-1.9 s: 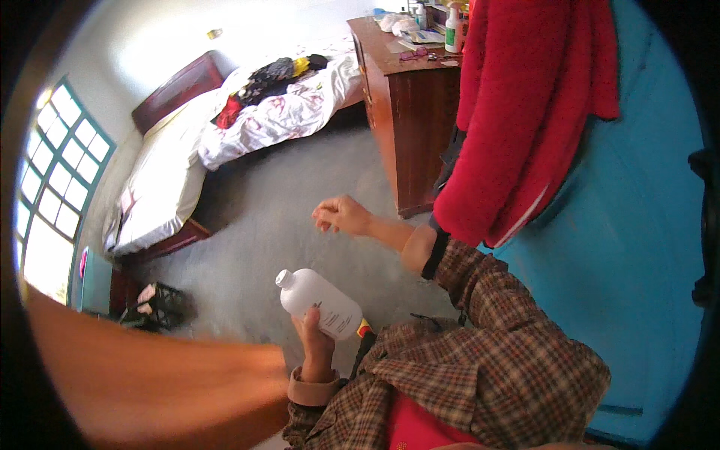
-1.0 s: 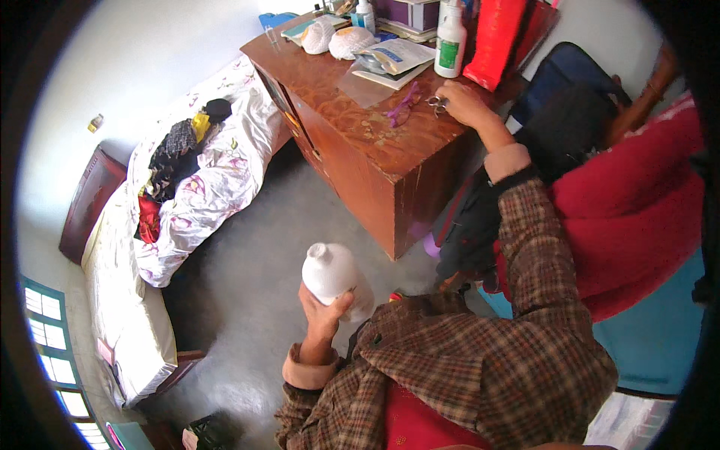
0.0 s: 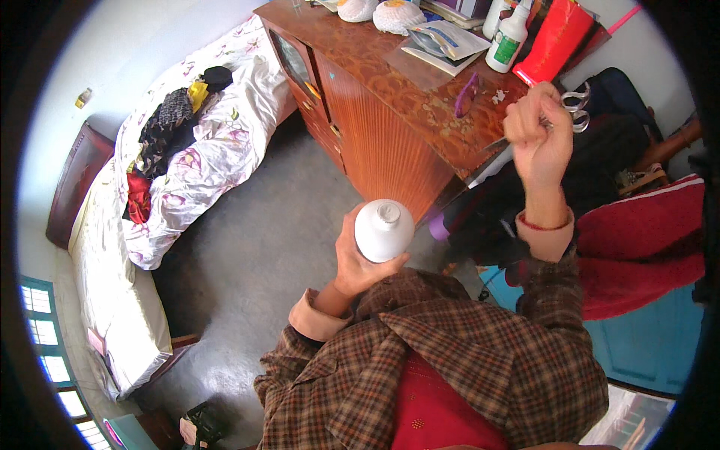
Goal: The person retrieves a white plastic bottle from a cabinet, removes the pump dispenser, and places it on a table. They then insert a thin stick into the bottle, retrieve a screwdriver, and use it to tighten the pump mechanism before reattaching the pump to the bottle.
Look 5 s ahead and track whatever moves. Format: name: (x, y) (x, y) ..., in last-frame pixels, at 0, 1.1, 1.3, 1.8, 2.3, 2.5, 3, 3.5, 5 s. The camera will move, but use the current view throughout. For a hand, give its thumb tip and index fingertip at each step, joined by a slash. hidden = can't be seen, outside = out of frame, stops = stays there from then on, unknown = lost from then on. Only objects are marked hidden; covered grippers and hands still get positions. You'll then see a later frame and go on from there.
white plastic bottle: (384, 231) (370, 239) (366, 240) (369, 243) (370, 244) (370, 246) (370, 242) (378, 237) outside
metal scissors: (538, 132) (452, 138) (431, 149) (397, 175) (447, 152) (403, 170) (556, 114) (491, 87) hidden
left hand: (407, 256)/(372, 205) (390, 262)/(360, 212) (387, 264)/(358, 214) (389, 268)/(360, 216) (391, 272)/(359, 216) (392, 273)/(359, 214) (391, 265)/(365, 217) (402, 261)/(370, 212) outside
right hand: (542, 98)/(535, 121) (453, 76)/(448, 150) (454, 80)/(443, 153) (389, 117)/(408, 181) (447, 86)/(436, 166) (411, 104)/(415, 178) (549, 84)/(545, 115) (489, 93)/(495, 92) outside

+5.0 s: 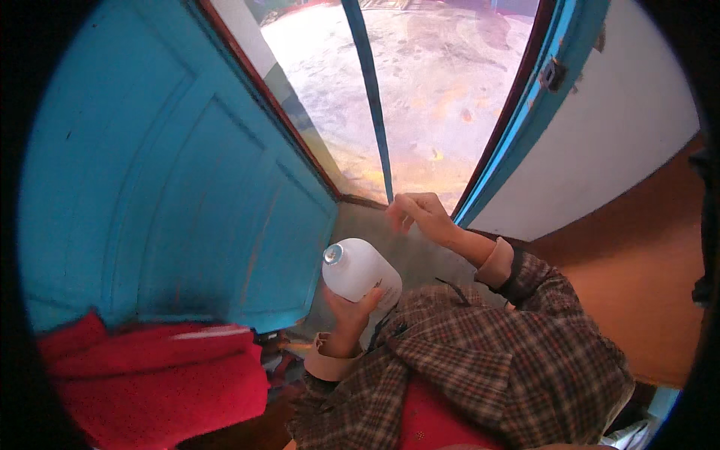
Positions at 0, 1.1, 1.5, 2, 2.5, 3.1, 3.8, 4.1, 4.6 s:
white plastic bottle: (360, 273) (379, 28) outside outside outside outside outside outside outside
left hand: (381, 290)/(343, 253) (390, 39)/(374, 20) outside outside outside outside outside outside outside
right hand: (399, 196)/(389, 216) (534, 18)/(525, 14) outside outside outside outside outside outside unknown

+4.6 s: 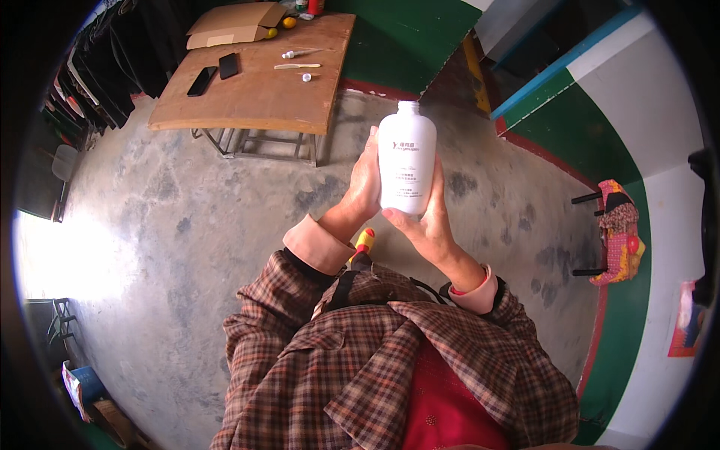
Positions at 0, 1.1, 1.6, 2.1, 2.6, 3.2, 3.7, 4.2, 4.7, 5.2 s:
white plastic bottle: (406, 161) (344, 19) (325, 9) (323, 10) (320, 4) (322, 6) (323, 8) (299, 61) (283, 97) (292, 93)
white pump dispenser with tube: (296, 54) (296, 54) (296, 54) (296, 54) (296, 54) (296, 54) (296, 54) (296, 54) (293, 66) (301, 38)
left hand: (368, 128)/(402, 136) (321, 8)/(345, 13) outside/(328, 2) outside/(326, 1) outside outside/(326, 2) outside/(329, 4) (311, 64)/(294, 59) (297, 98)/(272, 93) (306, 96)/(280, 87)

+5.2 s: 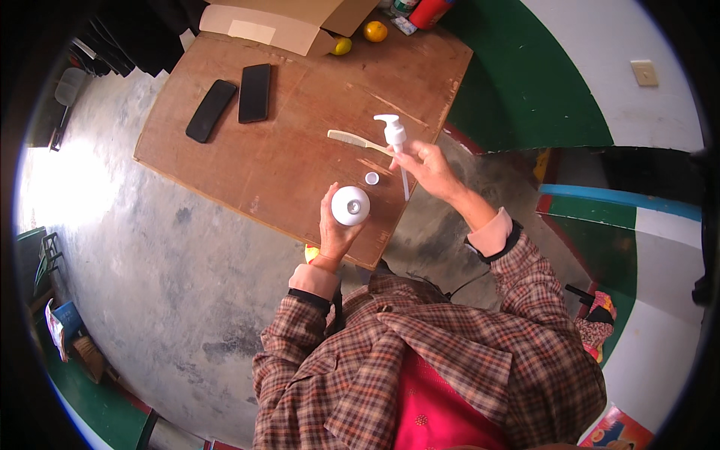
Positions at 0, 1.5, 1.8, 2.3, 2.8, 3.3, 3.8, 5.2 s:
white plastic bottle: (350, 206) (355, 205) (358, 206) (358, 208) (365, 212) (367, 210) (370, 210) (373, 212)
white pump dispenser with tube: (396, 138) (387, 236) (380, 242) (375, 229) (374, 215) (353, 226) (347, 230) (346, 239)
left hand: (367, 216)/(335, 185) (364, 223)/(343, 189) (367, 222)/(344, 190) (371, 222)/(346, 192) (379, 226)/(354, 196) (377, 228)/(354, 193) (382, 227)/(356, 192) (380, 224)/(366, 196)
right hand: (395, 156)/(389, 154) (375, 218)/(375, 223) (372, 218)/(374, 227) (363, 213)/(368, 226) (372, 208)/(366, 199) (382, 236)/(387, 194) (384, 226)/(380, 205) (385, 228)/(385, 214)

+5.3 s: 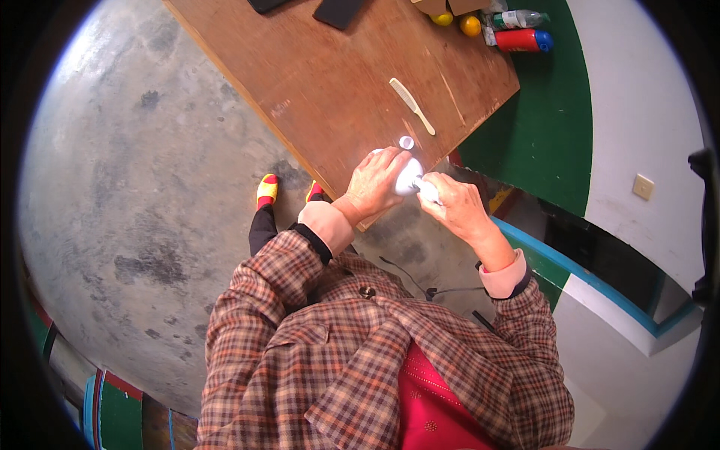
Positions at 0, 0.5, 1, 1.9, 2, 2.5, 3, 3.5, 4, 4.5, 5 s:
right hand: (423, 196)/(428, 183) (419, 192)/(429, 186) (416, 189)/(432, 181) (415, 196)/(430, 175) (418, 199)/(432, 175) (414, 194)/(425, 181) (413, 196)/(425, 178) (405, 184)/(423, 189) (427, 197)/(428, 180) (415, 194)/(430, 186) (412, 183)/(423, 203)

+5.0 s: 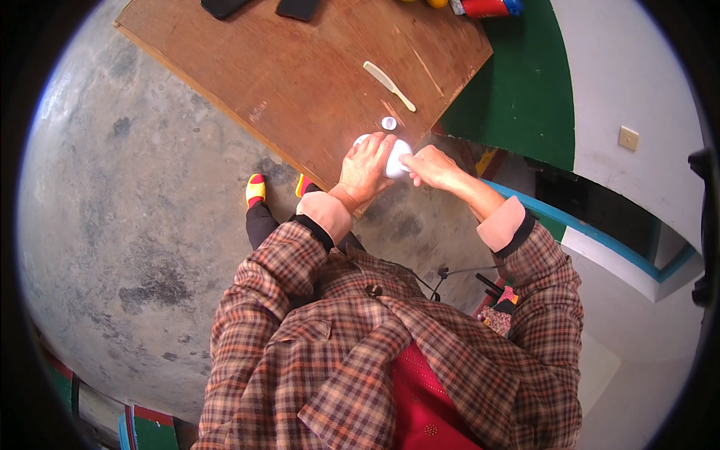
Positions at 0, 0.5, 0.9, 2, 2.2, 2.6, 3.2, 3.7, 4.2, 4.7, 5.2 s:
left hand: (390, 176)/(394, 138) (395, 174)/(393, 138) (394, 175)/(393, 138) (401, 176)/(405, 149) (401, 168)/(406, 154) (401, 166)/(406, 147) (401, 169)/(402, 141) (403, 169)/(402, 142) (407, 167)/(404, 142) (408, 167)/(402, 139) (397, 176)/(395, 138)
right hand: (400, 161)/(413, 178) (405, 170)/(417, 161) (402, 170)/(415, 162) (410, 177)/(417, 169) (404, 171)/(412, 169) (414, 160)/(409, 180) (403, 166)/(417, 169) (410, 160)/(409, 188) (413, 159)/(400, 184) (416, 161)/(407, 176) (405, 176)/(406, 163)

